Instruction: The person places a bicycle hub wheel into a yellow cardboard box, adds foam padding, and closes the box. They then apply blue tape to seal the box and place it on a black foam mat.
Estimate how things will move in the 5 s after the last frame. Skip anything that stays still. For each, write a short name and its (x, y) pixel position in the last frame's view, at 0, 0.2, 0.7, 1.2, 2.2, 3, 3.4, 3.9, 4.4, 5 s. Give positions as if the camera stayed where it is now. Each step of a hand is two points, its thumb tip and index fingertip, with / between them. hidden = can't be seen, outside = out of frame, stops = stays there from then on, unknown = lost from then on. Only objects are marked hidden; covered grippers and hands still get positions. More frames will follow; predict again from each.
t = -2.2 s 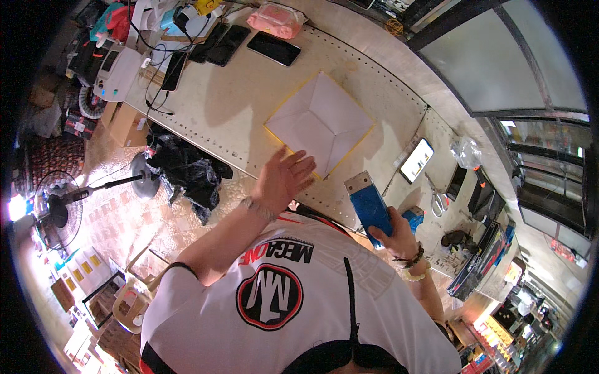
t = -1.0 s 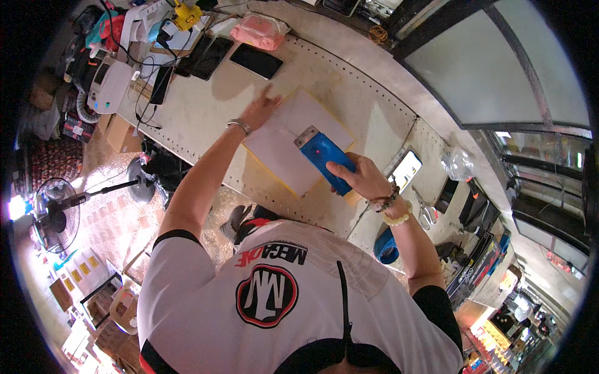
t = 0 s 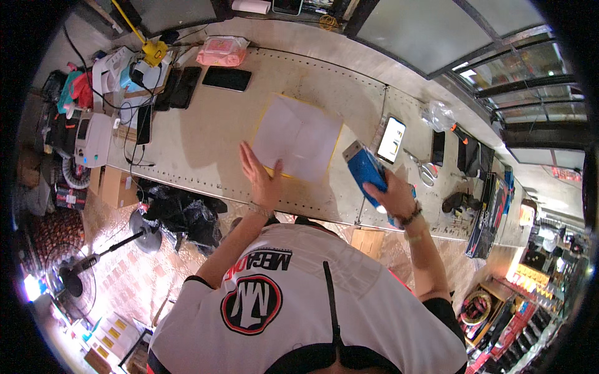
yellow Makoto hub wheel box: (296, 138) (296, 135) (296, 135) (298, 139) (299, 136) (297, 116) (311, 116) (275, 174) stops
blue tape dispenser with yellowish tape roll: (367, 174) (341, 209) (321, 187) (323, 132) (407, 143) (434, 215) stops
black bubble wrap sheet: hidden hidden hidden hidden hidden hidden hidden (277, 215) (271, 197) (271, 211)
black bubble wrap roll: hidden hidden hidden hidden hidden hidden hidden (277, 215) (271, 197) (271, 211)
left hand: (282, 160)/(259, 145) (309, 166)/(319, 171) (277, 160)/(284, 164) (251, 141)/(238, 140) (298, 171)/(289, 138) (278, 107)/(267, 98) (266, 99)/(290, 108) (240, 172)/(250, 169) (224, 190)/(213, 176) (197, 175)/(202, 172)
right hand: (362, 186)/(378, 177) (349, 232)/(360, 213) (333, 200)/(343, 189) (323, 137)/(334, 135) (392, 153)/(407, 148) (311, 141)/(315, 132) (382, 169)/(395, 146) outside (320, 219)/(338, 216) (347, 214)/(343, 209)

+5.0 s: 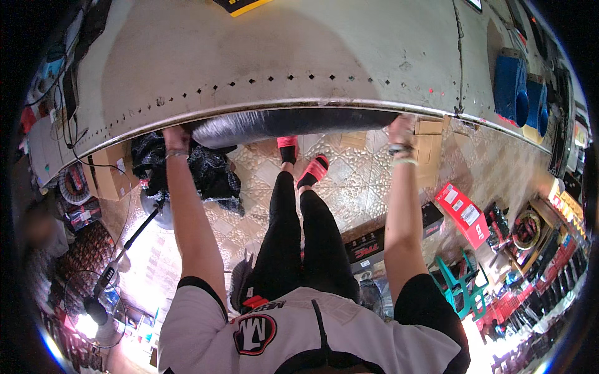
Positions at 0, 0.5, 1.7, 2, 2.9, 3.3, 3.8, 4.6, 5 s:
yellow Makoto hub wheel box: (243, 6) (243, 6) hidden hidden (546, 52) hidden (303, 1) hidden hidden
black bubble wrap sheet: (290, 124) (309, 120) outside outside outside outside outside outside outside
black bubble wrap roll: (290, 124) (308, 119) hidden hidden hidden hidden hidden hidden (291, 121)
left hand: (167, 114)/(177, 108) (194, 115)/(200, 106) unknown
right hand: (407, 110)/(399, 103) (370, 93)/(376, 91) outside outside unknown

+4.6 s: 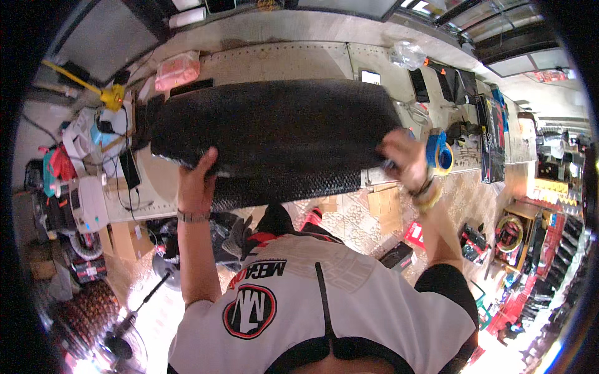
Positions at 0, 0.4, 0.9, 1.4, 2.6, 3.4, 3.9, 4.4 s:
black bubble wrap sheet: (279, 136) (279, 136) (284, 134) (325, 162) (318, 154) (313, 153) (304, 160) (294, 153)
silver scissors: (415, 112) (415, 112) (415, 112) (422, 104) (383, 174) (372, 177) (364, 177) (243, 191)
left hand: (212, 150)/(202, 136) (241, 171)/(215, 175) (263, 160)/(268, 156) (244, 55)/(225, 35) (345, 181)/(348, 172) (351, 186)/(343, 172) (355, 187)/(348, 174) (358, 186)/(351, 169)
right hand: (387, 166)/(385, 151) (337, 167)/(331, 158) (407, 123)/(408, 114) (421, 108)/(424, 100) (383, 177)/(388, 176) (378, 175)/(390, 177) (364, 174)/(378, 175) (235, 200)/(257, 184)

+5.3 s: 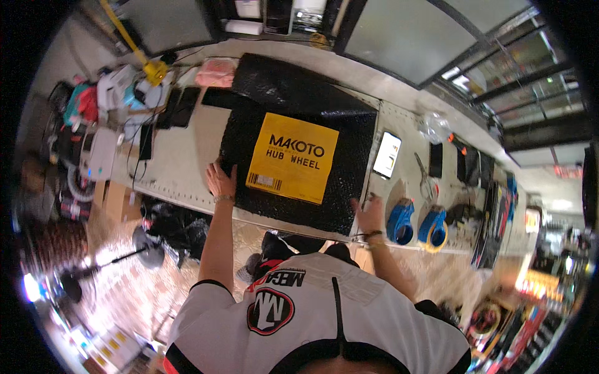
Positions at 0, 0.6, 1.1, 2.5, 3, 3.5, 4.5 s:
yellow Makoto hub wheel box: (292, 157) (292, 157) (292, 157) (300, 144) (284, 141) (286, 150) (286, 150)
black bubble wrap sheet: (299, 117) (298, 161) (303, 165) (303, 165) (303, 165) (303, 165) (290, 190)
silver scissors: (426, 180) (426, 180) (426, 180) (426, 180) (426, 180) (425, 176) (409, 245)
left hand: (231, 166)/(218, 156) (232, 176)/(234, 174) (271, 115)/(271, 103) (263, 132)/(272, 127) (249, 130)/(257, 124) (237, 194)/(245, 188) (315, 249)/(312, 247)
right hand: (363, 201)/(373, 197) (354, 221)/(360, 220) (371, 139)/(368, 134) (343, 144)/(330, 143) (329, 143)/(318, 141) (424, 187)/(430, 180) (400, 245)/(404, 237)

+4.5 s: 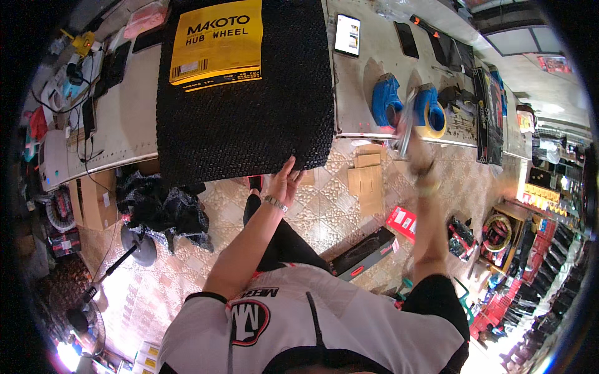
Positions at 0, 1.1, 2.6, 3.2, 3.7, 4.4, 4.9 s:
black bubble wrap sheet: (248, 108) (246, 104) (264, 57) (262, 41) (261, 28) (269, 7) outside
silver scissors: (407, 126) (304, 194) (306, 39) (312, 24) (304, 26) (306, 18) (312, 13)
left hand: (292, 160)/(289, 160) (288, 157)/(298, 155) (248, 87)/(247, 90) (292, 26)/outside (290, 35)/outside (286, 36)/outside (305, 13)/outside
right hand: (396, 131)/(397, 123) (301, 197)/(296, 207) (302, 35)/(291, 61) (305, 24)/(291, 53) (293, 33)/(291, 42) (291, 29)/(296, 24) (299, 21)/(305, 42)

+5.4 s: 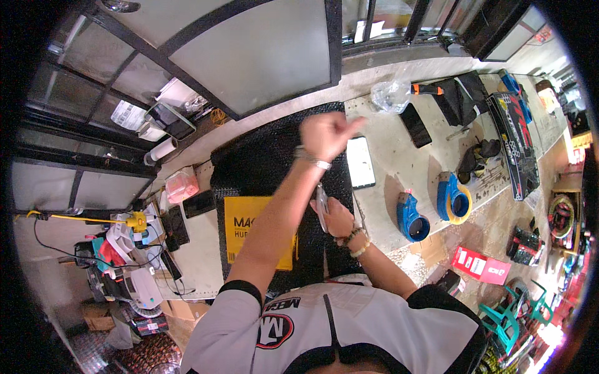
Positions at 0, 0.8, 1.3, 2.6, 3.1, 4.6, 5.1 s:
yellow Makoto hub wheel box: (257, 231) (257, 231) (257, 231) (257, 231) (257, 231) (257, 231) (272, 237)
black bubble wrap sheet: (273, 182) (279, 184) (280, 185) (279, 188) (272, 214) stops
silver scissors: (322, 208) (326, 172) (324, 152) (391, 143) hidden (408, 171) (408, 171)
narrow black bubble wrap strip: hidden hidden hidden (335, 232) (342, 211) hidden hidden
left hand: (360, 123)/(346, 131) (319, 160)/(312, 157) (317, 162)/(314, 159) (314, 188)/(307, 182) (344, 262)/(342, 255) (279, 268)/(256, 251) (263, 260)/(261, 254)
right hand: (314, 203)/(327, 207) (321, 171)/(321, 185) (316, 156)/(319, 153) (386, 126)/(373, 139) (416, 163)/(424, 155) (329, 256)/(330, 239) (311, 251)/(316, 238)

